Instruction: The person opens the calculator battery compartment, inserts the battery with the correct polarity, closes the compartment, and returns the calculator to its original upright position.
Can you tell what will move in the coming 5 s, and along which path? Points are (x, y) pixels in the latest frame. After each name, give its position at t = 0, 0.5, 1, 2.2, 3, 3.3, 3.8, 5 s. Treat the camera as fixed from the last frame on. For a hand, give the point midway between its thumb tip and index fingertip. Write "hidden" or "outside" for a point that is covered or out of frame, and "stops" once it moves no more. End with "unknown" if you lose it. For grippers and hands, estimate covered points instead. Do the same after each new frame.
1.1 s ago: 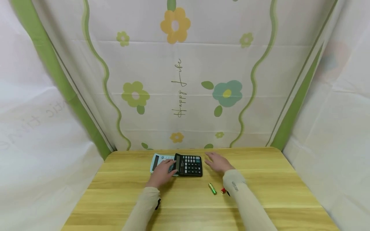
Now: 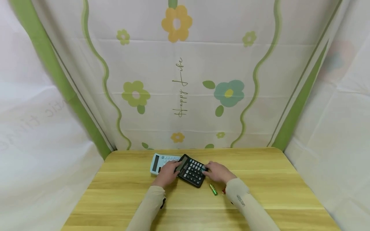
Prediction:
black calculator: (192, 171) (192, 177) (192, 181) (198, 198) (198, 197) (198, 197) (198, 196) (193, 195)
left hand: (181, 169) (182, 169) (185, 174) (193, 192) (186, 201) (187, 200) (186, 199) (184, 195)
right hand: (204, 172) (205, 182) (204, 190) (210, 201) stops

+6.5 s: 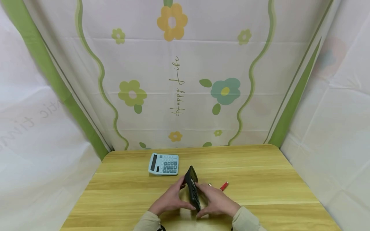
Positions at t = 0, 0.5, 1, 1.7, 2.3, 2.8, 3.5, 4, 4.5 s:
right hand: (195, 201) (193, 194) (193, 188) (197, 185) (200, 183) (202, 186) (203, 190) (202, 192) (203, 194)

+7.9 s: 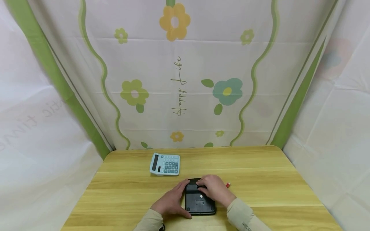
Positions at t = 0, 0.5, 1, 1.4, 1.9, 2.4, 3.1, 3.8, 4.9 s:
black battery cover: (195, 186) (195, 186) (195, 186) (195, 185) (195, 184) (195, 184) (195, 182) (199, 179) (229, 173)
right hand: (197, 189) (197, 188) (197, 189) (197, 189) (196, 187) (197, 185) (197, 188) (200, 181) (230, 172)

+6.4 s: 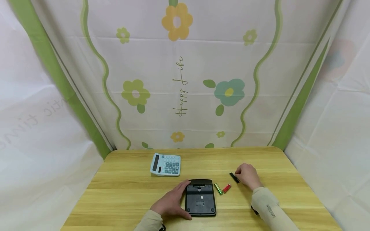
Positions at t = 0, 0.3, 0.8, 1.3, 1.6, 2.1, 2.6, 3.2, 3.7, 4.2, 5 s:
red battery: (227, 189) (227, 189) (227, 189) (226, 188) (225, 187) (225, 186) (221, 173) (223, 172) (221, 171) (222, 168) (224, 166)
right hand: (236, 176) (236, 175) (225, 183) (224, 190) (225, 190) (227, 189) (221, 176) (220, 176) (219, 175) (219, 169) (220, 170)

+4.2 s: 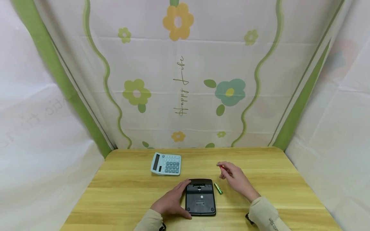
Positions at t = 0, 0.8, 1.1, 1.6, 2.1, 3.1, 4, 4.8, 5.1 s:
red battery: (223, 167) (224, 166) (223, 167) (220, 167) (219, 167) (204, 174) (198, 182) (199, 184) (199, 185)
right hand: (219, 169) (221, 170) (220, 172) (218, 171) (217, 170) (201, 178) (197, 187) (197, 189) (197, 191)

